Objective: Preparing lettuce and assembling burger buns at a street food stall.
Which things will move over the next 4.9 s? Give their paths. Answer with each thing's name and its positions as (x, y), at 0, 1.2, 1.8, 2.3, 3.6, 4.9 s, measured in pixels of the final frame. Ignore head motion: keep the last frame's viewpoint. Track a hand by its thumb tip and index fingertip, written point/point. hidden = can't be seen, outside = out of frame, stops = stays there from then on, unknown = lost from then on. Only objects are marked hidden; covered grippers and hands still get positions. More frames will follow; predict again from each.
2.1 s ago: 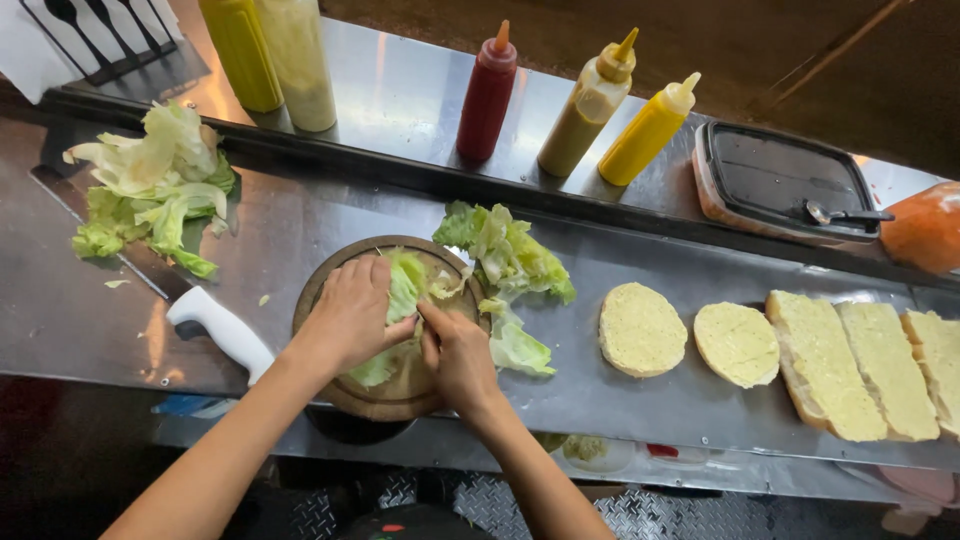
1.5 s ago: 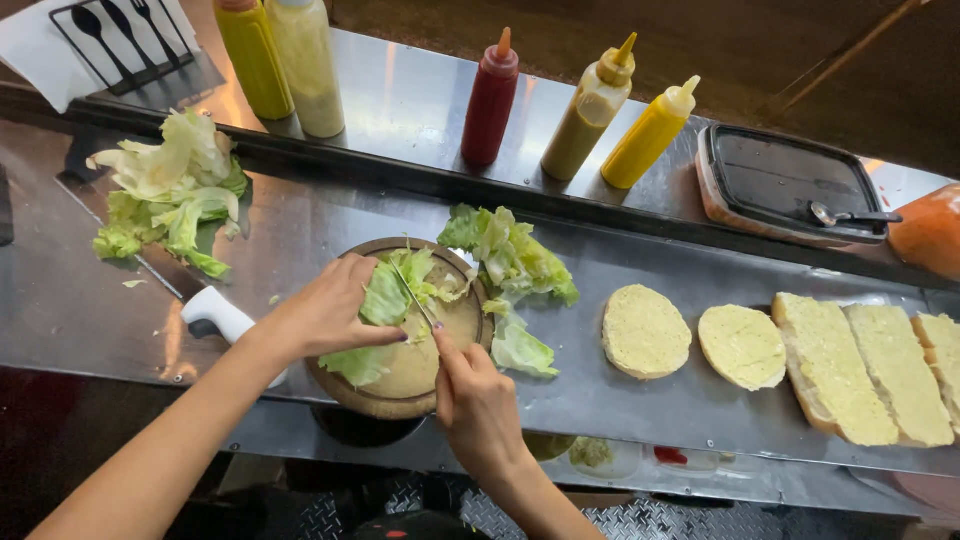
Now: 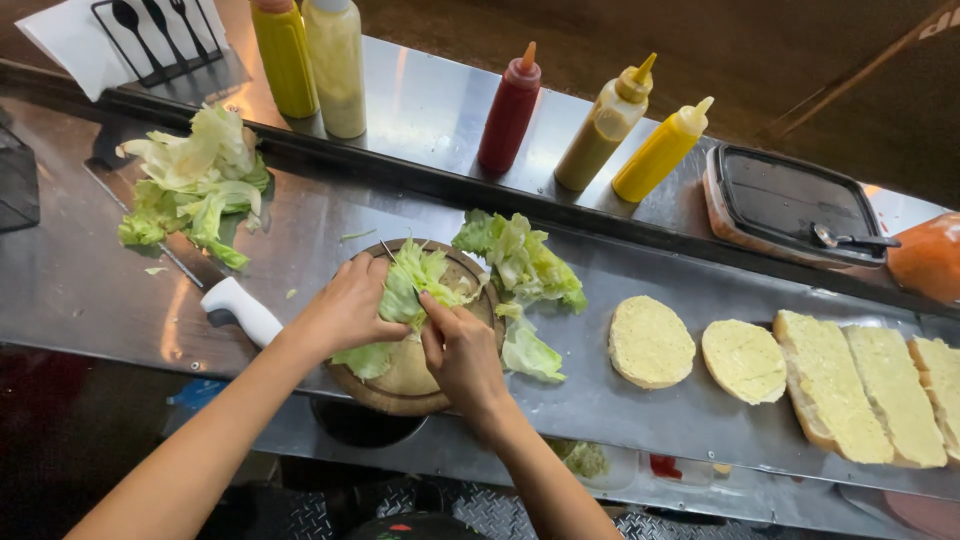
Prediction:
small black-handled knife: (405, 273) (464, 336) (418, 300) hidden hidden hidden
left hand: (414, 335)/(382, 275) (392, 341)/(384, 273) (408, 336)/(373, 285) (406, 332)/(375, 281) (405, 345)/(372, 290) (404, 337)/(370, 286)
right hand: (433, 328)/(423, 300) (477, 360)/(467, 328) (429, 340)/(420, 307) (428, 342)/(421, 316) (413, 330)/(408, 302) (416, 346)/(407, 313)

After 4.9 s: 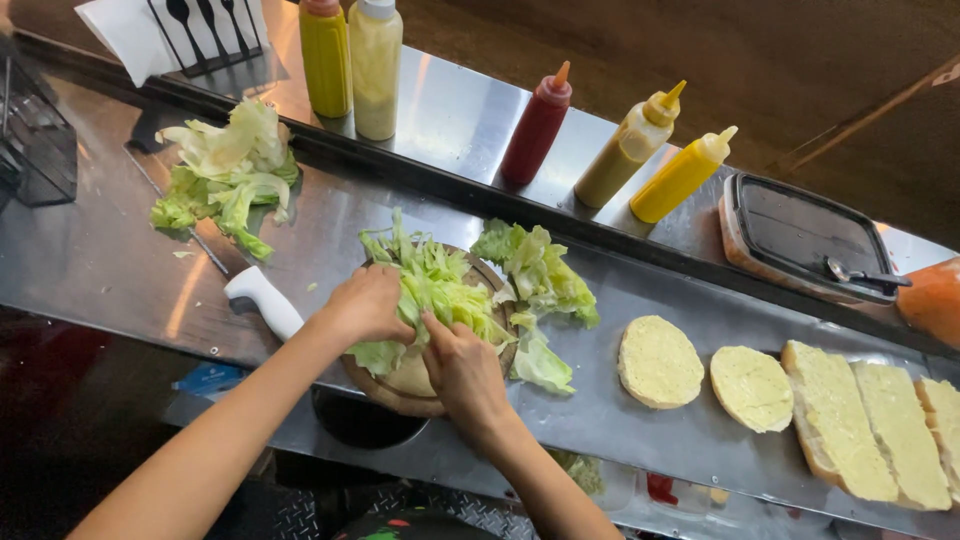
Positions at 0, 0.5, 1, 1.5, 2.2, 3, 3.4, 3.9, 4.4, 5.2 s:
small black-handled knife: hidden (435, 346) (452, 341) (449, 356) (446, 375) hidden hidden (440, 351) (444, 365) (450, 386)
left hand: (418, 342)/(387, 289) (411, 339)/(390, 293) (402, 346)/(385, 291) (409, 340)/(379, 290) (405, 340)/(385, 299) (397, 340)/(382, 294) (399, 341)/(387, 299) (410, 342)/(378, 294) (398, 345)/(378, 297) (399, 343)/(378, 305)
right hand: (430, 351)/(425, 318) (445, 384)/(440, 348) (470, 405)/(469, 362) (416, 357)/(415, 321) (465, 425)/(462, 386) (420, 357)/(416, 323) (419, 356)/(416, 327) (462, 412)/(461, 371) (407, 357)/(404, 324) (470, 431)/(464, 390)

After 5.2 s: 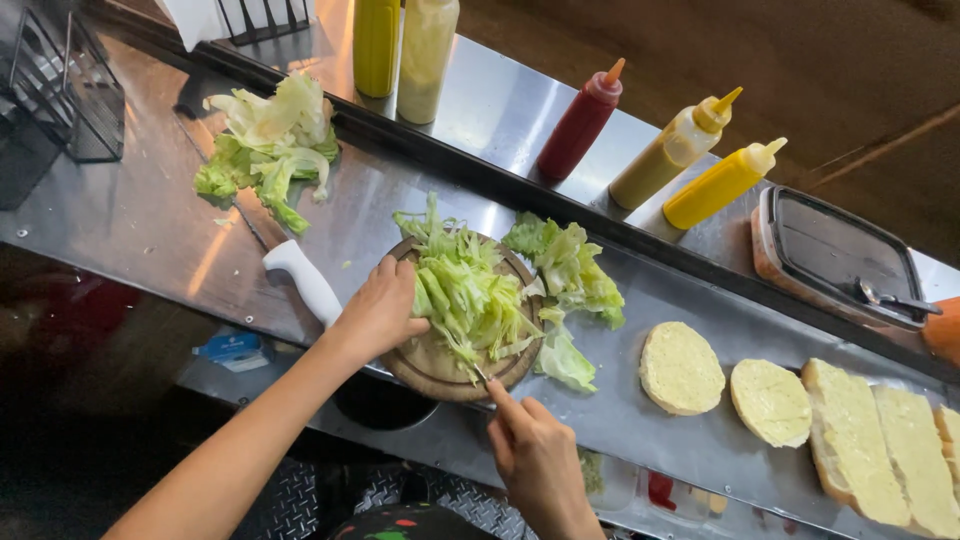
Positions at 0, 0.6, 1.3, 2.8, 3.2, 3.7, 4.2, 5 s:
small black-handled knife: (477, 370) (433, 311) (444, 343) (431, 319) (442, 349) (435, 330) (431, 325) (425, 316)
left hand: (423, 324)/(406, 285) (418, 323)/(403, 291) (412, 316)/(406, 293) (403, 312)/(404, 298) (408, 322)/(404, 297) (418, 326)/(402, 301) (411, 312)/(404, 299) (396, 314)/(406, 305)
right hand: (494, 416)/(491, 376) (445, 368)/(447, 328) (450, 380)/(449, 344) (440, 364)/(438, 329) (455, 397)/(452, 360) (453, 393)/(454, 353) (426, 355)/(428, 320) (450, 385)/(447, 345)

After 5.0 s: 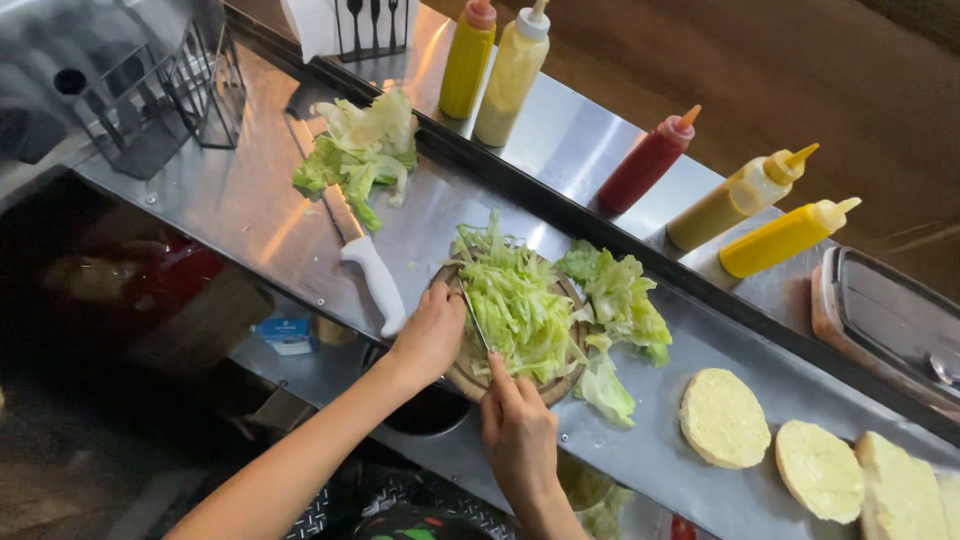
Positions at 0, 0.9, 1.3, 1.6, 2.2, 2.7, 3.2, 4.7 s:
small black-handled knife: (478, 322) (486, 336) (473, 341) (492, 341) (485, 357) (463, 330) (473, 336) (605, 363)
left hand: (446, 319)/(456, 312) (442, 319)/(446, 321) (440, 320)/(444, 323) (446, 323)/(456, 305) (442, 314)/(446, 310) (434, 324)/(438, 325) (440, 320)/(441, 323) (501, 241)/(512, 237)
right hand: (492, 392)/(496, 353) (496, 401)/(502, 363) (471, 385)/(479, 347) (497, 404)/(505, 363) (490, 402)/(495, 365) (461, 383)/(471, 345) (477, 398)/(485, 358) (617, 398)/(618, 375)

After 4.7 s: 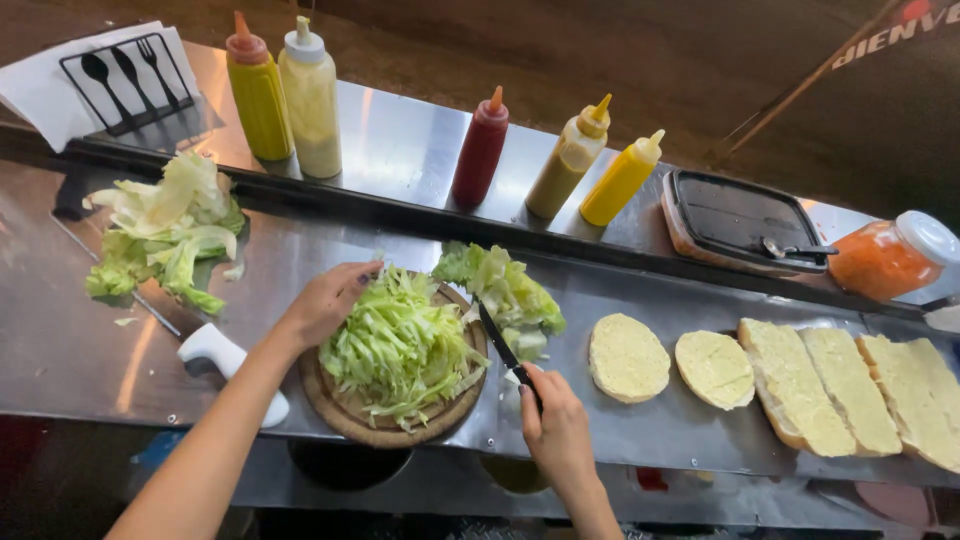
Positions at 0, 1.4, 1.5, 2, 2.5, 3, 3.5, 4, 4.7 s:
round wooden cutting board: (394, 360) (436, 358) (430, 366) (458, 382) (464, 401) (521, 505) outside (693, 532) (636, 491)
small black-handled knife: (507, 354) (530, 350) (534, 356) (552, 372) (570, 402) (657, 495) outside (753, 534) outside
bunch of green lettuce: (398, 337) (440, 341) (424, 348) (461, 368) (459, 380) outside outside (717, 532) (677, 513)
left hand: (363, 272)/(380, 260) (435, 291)/(421, 254) (474, 296)/(495, 271) (508, 259)/(512, 246) (334, 252)/(288, 191) outside/(623, 470) outside (695, 534)/(693, 494) (606, 487)/(593, 477)
right hand: (527, 383)/(523, 360) (499, 375)/(497, 385) (505, 380)/(504, 393) (526, 391)/(525, 402) (544, 417)/(546, 431) (626, 527)/(616, 529) outside outside (679, 468)/(688, 459)

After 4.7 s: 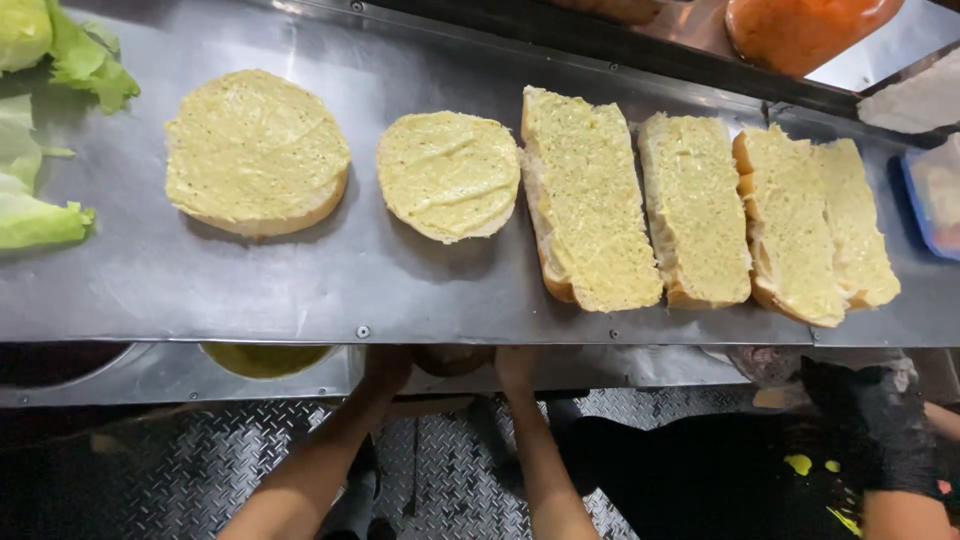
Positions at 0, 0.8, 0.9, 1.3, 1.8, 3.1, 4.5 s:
round wooden cutting board: (450, 357) outside outside outside outside outside outside
small black-handled knife: (524, 456) (476, 538) outside (35, 364) outside (105, 105) outside
bunch of green lettuce: (413, 384) (339, 360) (339, 360) hidden hidden hidden hidden
pale lettuce leaf pieces: (30, 195) (30, 195) (30, 195) (30, 195) (30, 195) outside outside
left hand: (419, 354)/(410, 344) outside outside outside outside outside outside
right hand: (511, 328)/(529, 317) outside outside outside/(14, 344) outside (79, 145)/(105, 141) outside

